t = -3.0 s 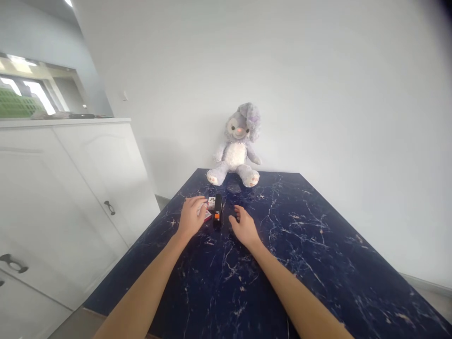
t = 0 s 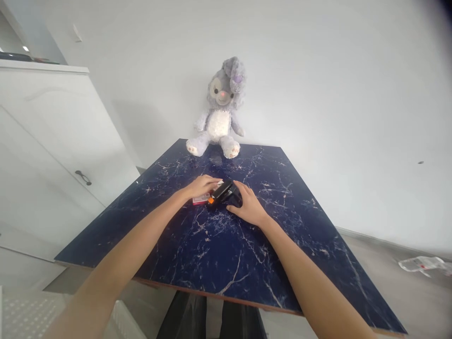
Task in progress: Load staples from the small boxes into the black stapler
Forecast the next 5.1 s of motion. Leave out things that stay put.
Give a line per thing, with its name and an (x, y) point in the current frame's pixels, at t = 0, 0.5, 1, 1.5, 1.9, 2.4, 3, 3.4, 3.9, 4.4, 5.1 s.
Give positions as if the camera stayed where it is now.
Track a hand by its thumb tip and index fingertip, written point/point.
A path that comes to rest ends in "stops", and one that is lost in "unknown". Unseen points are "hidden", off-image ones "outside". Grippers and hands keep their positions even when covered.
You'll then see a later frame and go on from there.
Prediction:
black stapler with orange button: (222, 194) (230, 200) (233, 197) (231, 198) (230, 198) (231, 199) (224, 204) stops
red and white staple box: (201, 200) (204, 204) (208, 209) (203, 208) stops
red and white staple box: hidden hidden hidden (204, 191) (202, 188) (208, 181) (220, 196) (216, 193) (213, 190) (215, 194) (219, 186)
left hand: (218, 183)/(223, 181) (216, 194)/(221, 192) (215, 196)/(222, 193) (207, 192)/(208, 187) (203, 189)/(202, 184) (206, 183)/(209, 176) (218, 194)/(220, 189) (211, 181)/(215, 181) (208, 178)/(212, 179) (211, 182)/(215, 182) (209, 179)/(212, 176)
right hand: (230, 205)/(234, 181) (232, 205)/(240, 200) (244, 205)/(244, 198) (255, 206)/(250, 207) (258, 204)/(249, 203) (256, 205)/(245, 202) (234, 201)/(230, 190) (223, 203)/(224, 198) (222, 202)/(222, 199) (223, 205)/(224, 206) (232, 192)/(232, 195)

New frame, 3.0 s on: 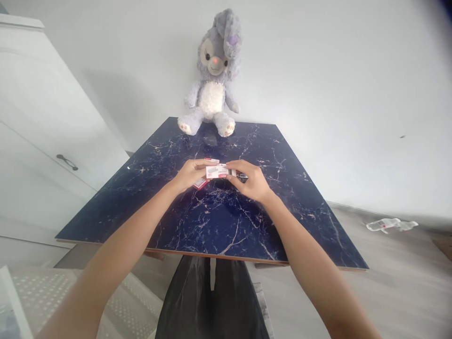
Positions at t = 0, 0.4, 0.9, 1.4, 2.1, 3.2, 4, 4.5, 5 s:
red and white staple box: (217, 171) (213, 167) (210, 165) (212, 169) (215, 160) (214, 164) (220, 164) (201, 165) hidden
left hand: (214, 171)/(216, 166) (207, 156)/(211, 157) (204, 155)/(207, 155) (207, 159)/(210, 159) (205, 155)/(208, 153) (202, 153)/(219, 156) (216, 166)/(217, 157) (197, 161)/(197, 160) (218, 177)/(222, 168)
right hand: (230, 176)/(226, 166) (220, 178)/(220, 173) (219, 177)/(219, 175) (219, 181)/(220, 181) (229, 167)/(228, 170) (228, 165)/(224, 168) (231, 167)/(225, 166) (256, 157)/(260, 146) (251, 159)/(245, 159)

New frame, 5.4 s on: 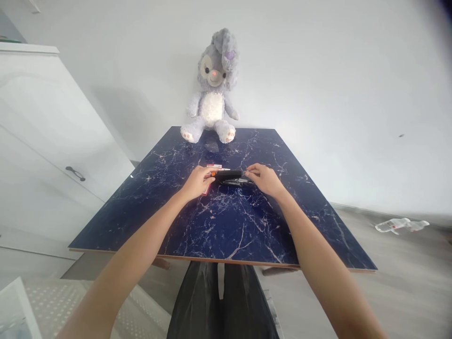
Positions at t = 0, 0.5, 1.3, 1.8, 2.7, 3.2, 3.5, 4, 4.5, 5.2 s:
right hand: (246, 174)/(246, 172) (244, 182)/(241, 180) (246, 179)/(243, 182) (246, 179)/(242, 184) (246, 179)/(244, 180) (245, 178)/(242, 179) (245, 175)/(246, 185) (246, 175)/(243, 179) stops

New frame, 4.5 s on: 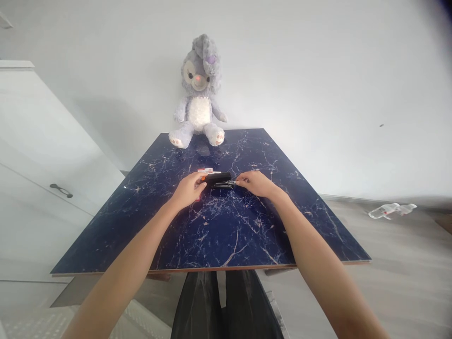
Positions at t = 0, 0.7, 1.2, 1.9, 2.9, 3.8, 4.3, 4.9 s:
red and white staple box: (195, 198) (195, 198) (195, 198) (195, 198) (195, 198) (195, 198) (204, 210) (202, 186)
red and white staple box: hidden hidden hidden hidden (191, 178) (195, 191) (201, 198) (205, 195)
left hand: (206, 184)/(209, 175) (205, 184)/(208, 174) (206, 187)/(207, 172) (206, 190)/(207, 172) (220, 197)/(216, 169) (195, 198)/(203, 184) (201, 219)/(212, 193) (209, 190)/(202, 186)
right hand: (238, 181)/(236, 183) (237, 181)/(235, 183) (240, 185)/(242, 172) (228, 187)/(232, 161) (229, 187)/(226, 165) (218, 189)/(220, 170) stops

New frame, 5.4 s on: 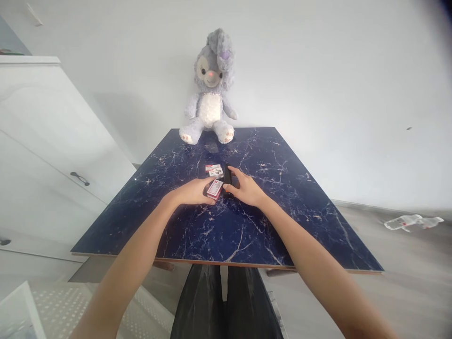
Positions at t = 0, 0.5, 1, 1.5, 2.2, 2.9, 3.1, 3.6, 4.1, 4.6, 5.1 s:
black stapler with orange button: (227, 176) (227, 177) (227, 176) (228, 178) (227, 179) (227, 178) (228, 177) (228, 178) (227, 179) (250, 168) (286, 155)
red and white staple box: (215, 188) (218, 187) (218, 190) (218, 190) (218, 190) (218, 190) (218, 190) (218, 190) (219, 194) (244, 180) (262, 174)
red and white staple box: (213, 197) (216, 196) (219, 196) (219, 196) (219, 196) (219, 196) (219, 196) (219, 196) (218, 198) (240, 189) (259, 181)
red and white staple box: (213, 168) (213, 168) (215, 166) (203, 162) (201, 174) (218, 182) (219, 183) (219, 183) (218, 186) (241, 175) (258, 169)
small white and black staple box: (217, 173) (217, 173) (217, 173) (217, 173) (217, 173) (217, 173) (218, 170) (219, 173) (220, 174) (243, 165) (277, 154)
left hand: (215, 203)/(221, 177) (223, 198)/(223, 171) (215, 182)/(219, 171) (206, 177)/(210, 167) (204, 181)/(206, 168) (221, 183)/(222, 169) (214, 170)/(218, 169) (213, 170)/(216, 162) (219, 201)/(216, 165) (243, 188)/(240, 165) (274, 175)/(272, 160)
right hand: (226, 186)/(228, 166) (227, 184)/(228, 166) (226, 184)/(227, 166) (225, 185)/(227, 167) (225, 185)/(227, 167) (226, 185)/(227, 166) (226, 186)/(228, 166) (226, 185)/(227, 166) (226, 185)/(227, 166) (246, 172)/(250, 158) (281, 159)/(291, 149)

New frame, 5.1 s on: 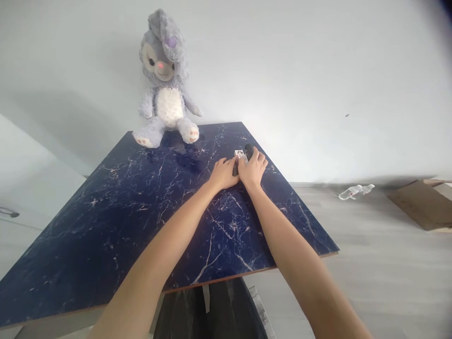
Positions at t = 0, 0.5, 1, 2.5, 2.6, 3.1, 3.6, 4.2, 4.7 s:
red and white staple box: (224, 177) (239, 169) stops
red and white staple box: (221, 185) (239, 174) stops
red and white staple box: (223, 171) (239, 163) stops
left hand: (240, 175)/(237, 159) (182, 184)/(178, 195) (185, 196)/(183, 201) (186, 195)/(181, 200) (186, 194)/(181, 201) (184, 196)/(181, 201) (184, 195)/(181, 201) (191, 189)/(179, 200) (191, 189)/(179, 200)
right hand: (244, 158)/(253, 147) (177, 201)/(176, 201) (182, 201)/(180, 202) (183, 208)/(179, 203) (184, 208)/(179, 202) (184, 208)/(179, 202) (185, 207)/(179, 201) (227, 161)/(224, 151) (240, 160)/(252, 153)

